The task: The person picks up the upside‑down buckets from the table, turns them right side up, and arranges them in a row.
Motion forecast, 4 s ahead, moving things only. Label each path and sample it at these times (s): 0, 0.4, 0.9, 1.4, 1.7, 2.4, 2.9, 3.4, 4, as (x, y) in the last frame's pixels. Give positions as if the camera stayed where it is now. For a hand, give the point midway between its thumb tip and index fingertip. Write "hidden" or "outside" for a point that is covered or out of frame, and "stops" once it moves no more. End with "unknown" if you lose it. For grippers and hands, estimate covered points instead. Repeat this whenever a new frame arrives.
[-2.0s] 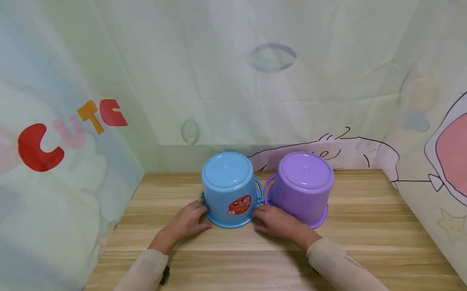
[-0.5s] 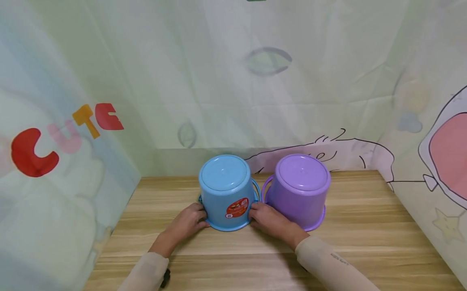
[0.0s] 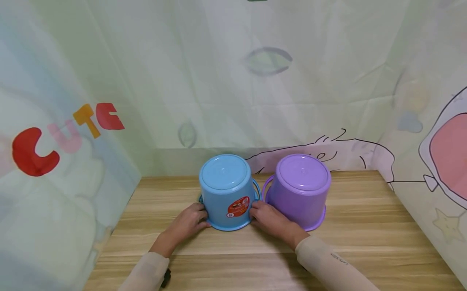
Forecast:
blue plastic bucket: (227, 192) (227, 192) (227, 191) (227, 192) (227, 191) (227, 188) (228, 187) (228, 186) (229, 182)
left hand: (200, 222) (200, 222) (197, 220) (197, 219) (196, 219) (194, 217) (194, 216) (191, 214) (191, 209)
right hand: (243, 218) (243, 217) (243, 216) (243, 216) (243, 216) (243, 216) (245, 216) (246, 213) (250, 209)

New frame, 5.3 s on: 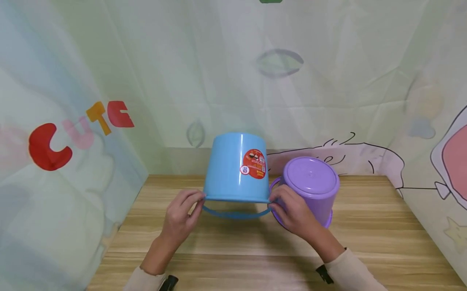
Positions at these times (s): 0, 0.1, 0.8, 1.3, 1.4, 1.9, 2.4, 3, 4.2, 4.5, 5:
blue plastic bucket: (237, 170) (237, 171) (240, 179) (239, 184) (239, 184) (239, 192) (239, 197) (237, 197) (236, 190) (234, 191) (234, 194)
left hand: (197, 197) (198, 196) (200, 190) (198, 186) (198, 186) (199, 182) (198, 179) (197, 175) (198, 166) stops
right hand: (261, 201) (262, 200) (265, 194) (263, 190) (262, 189) (262, 183) (260, 180) (259, 176) (254, 163) stops

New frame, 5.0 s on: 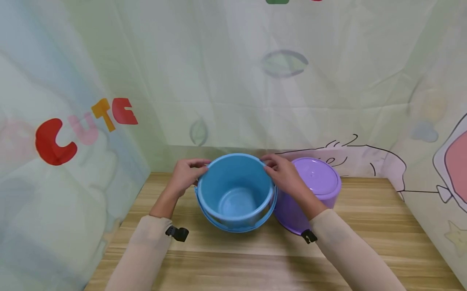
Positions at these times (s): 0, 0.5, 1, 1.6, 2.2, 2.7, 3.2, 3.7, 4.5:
blue plastic bucket: (236, 192) (235, 193) (233, 194) (234, 194) (234, 194) (234, 194) (234, 191) (233, 185) (233, 182)
left hand: (201, 165) (202, 165) (201, 165) (199, 165) (198, 180) (200, 184) (199, 180) (200, 174) (200, 170)
right hand: (253, 163) (251, 163) (250, 165) (251, 166) (254, 180) unknown

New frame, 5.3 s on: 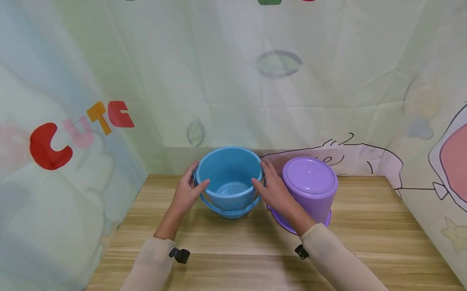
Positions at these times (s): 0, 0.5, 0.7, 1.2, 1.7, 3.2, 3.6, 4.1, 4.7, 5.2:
left hand: (195, 170) (195, 167) (197, 168) (216, 174) (244, 188) (274, 224) stops
right hand: (248, 169) (253, 169) (260, 169) (282, 174) (300, 184) (327, 210) (326, 214) (322, 218) stops

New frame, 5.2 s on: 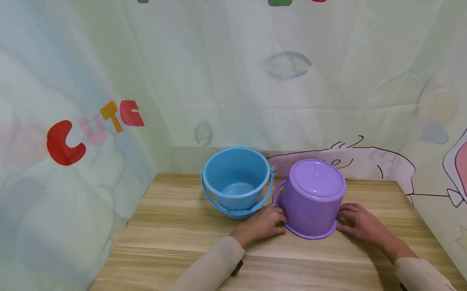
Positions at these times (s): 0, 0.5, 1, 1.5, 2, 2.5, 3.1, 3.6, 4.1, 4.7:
purple plastic bucket: (313, 199) (313, 198) (312, 198) (314, 198) (316, 198) (316, 198) (317, 197) (317, 194) (318, 192) (320, 188)
left hand: (277, 226) (276, 226) (276, 224) (276, 224) (277, 223) (278, 224) (277, 220) (278, 218) (280, 215) (281, 212)
right hand: (326, 222) (325, 221) (324, 221) (324, 222) (328, 222) (328, 221) (332, 221) (336, 219) (340, 218) (344, 216)

